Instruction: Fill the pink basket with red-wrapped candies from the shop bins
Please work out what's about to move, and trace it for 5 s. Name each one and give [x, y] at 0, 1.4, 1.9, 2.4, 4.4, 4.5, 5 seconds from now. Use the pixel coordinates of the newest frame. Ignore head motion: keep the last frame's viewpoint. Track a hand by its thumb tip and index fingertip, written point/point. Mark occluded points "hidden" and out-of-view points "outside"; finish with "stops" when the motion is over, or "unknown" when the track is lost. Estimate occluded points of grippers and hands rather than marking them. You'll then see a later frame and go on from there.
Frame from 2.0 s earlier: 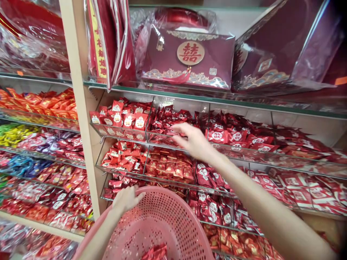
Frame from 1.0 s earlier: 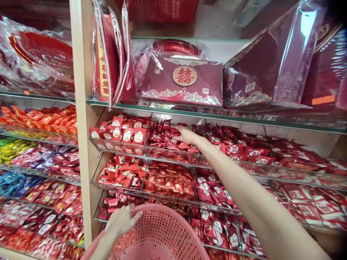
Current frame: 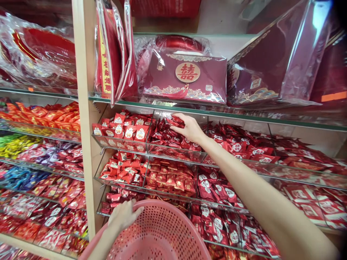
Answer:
pink plastic basket: [149, 244] outside outside outside outside outside outside
handful of red-wrapped candies: [177, 122] outside [176, 247] hidden hidden hidden hidden
right hand: [173, 128]/[170, 116] outside outside/[175, 252] unknown

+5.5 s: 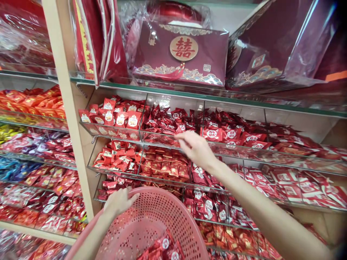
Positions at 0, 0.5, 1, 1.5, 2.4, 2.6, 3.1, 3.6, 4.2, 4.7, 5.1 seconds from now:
pink plastic basket: [142, 234] [142, 231] [143, 230] [141, 232] [141, 233] [142, 235] [141, 256] outside outside outside [144, 254]
handful of red-wrapped candies: hidden hidden hidden hidden hidden [179, 121] [182, 125] [173, 234] hidden hidden hidden
right hand: [181, 142]/[174, 138] [176, 125]/[180, 119] [171, 116]/[179, 114] [162, 127]/[171, 121] unknown

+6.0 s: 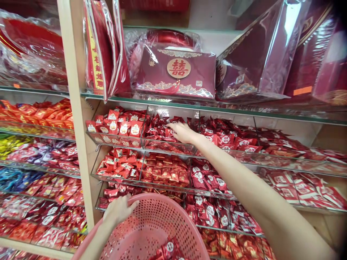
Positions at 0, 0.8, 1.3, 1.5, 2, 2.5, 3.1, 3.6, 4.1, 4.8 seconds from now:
pink plastic basket: [145, 238] [146, 239] [144, 242] [145, 246] [144, 259] outside outside outside outside outside
handful of red-wrapped candies: hidden [170, 136] [172, 134] [174, 131] [184, 123] [177, 242] hidden hidden hidden hidden
right hand: [175, 133]/[166, 126] [164, 144]/[163, 134] [167, 140]/[165, 131] [169, 135]/[167, 128] [176, 128]/[175, 118] [176, 245]/[169, 237] [179, 253]/[177, 258] [172, 245]/[171, 240] [165, 246]/[171, 242] outside/[173, 242]

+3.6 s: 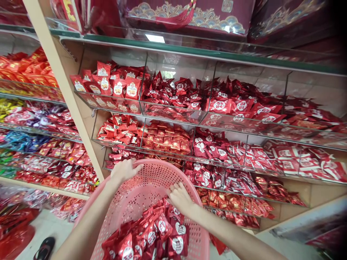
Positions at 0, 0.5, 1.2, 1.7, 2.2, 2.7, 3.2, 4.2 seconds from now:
right hand: [169, 197]/[169, 194] [164, 198]/[168, 195] [179, 216]/[171, 196] [169, 204]/[164, 191] [169, 204]/[162, 195] [168, 210]/[162, 197] [167, 201]/[165, 194] [165, 206]/[159, 200]

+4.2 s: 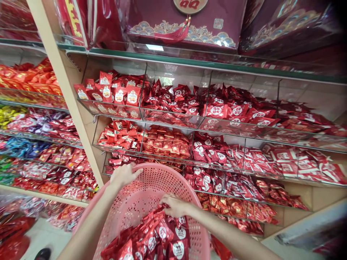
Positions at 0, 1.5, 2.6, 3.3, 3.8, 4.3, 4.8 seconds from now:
pink plastic basket: [145, 218] [147, 196] [148, 197] [144, 202] [144, 217] [145, 225] [143, 225]
handful of red-wrapped candies: hidden hidden [182, 108] [183, 97] [183, 157] [182, 208] [180, 209]
right hand: [166, 212]/[160, 206] [195, 113]/[187, 113] [173, 114]/[181, 109] [173, 107]/[186, 103] unknown

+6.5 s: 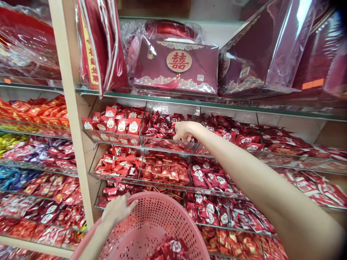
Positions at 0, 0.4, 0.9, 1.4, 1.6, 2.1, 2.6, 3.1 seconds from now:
pink plastic basket: [144, 237] [144, 234] [144, 228] [144, 229] [144, 229] [144, 228] [144, 228] [145, 232]
red candy packet with white emblem: [184, 140] [182, 127] hidden hidden hidden hidden hidden hidden
right hand: [175, 143]/[180, 140] [183, 123]/[182, 124] [167, 118]/[167, 115] [157, 115]/[165, 119] [159, 115]/[166, 119] [155, 124]/[163, 120] unknown

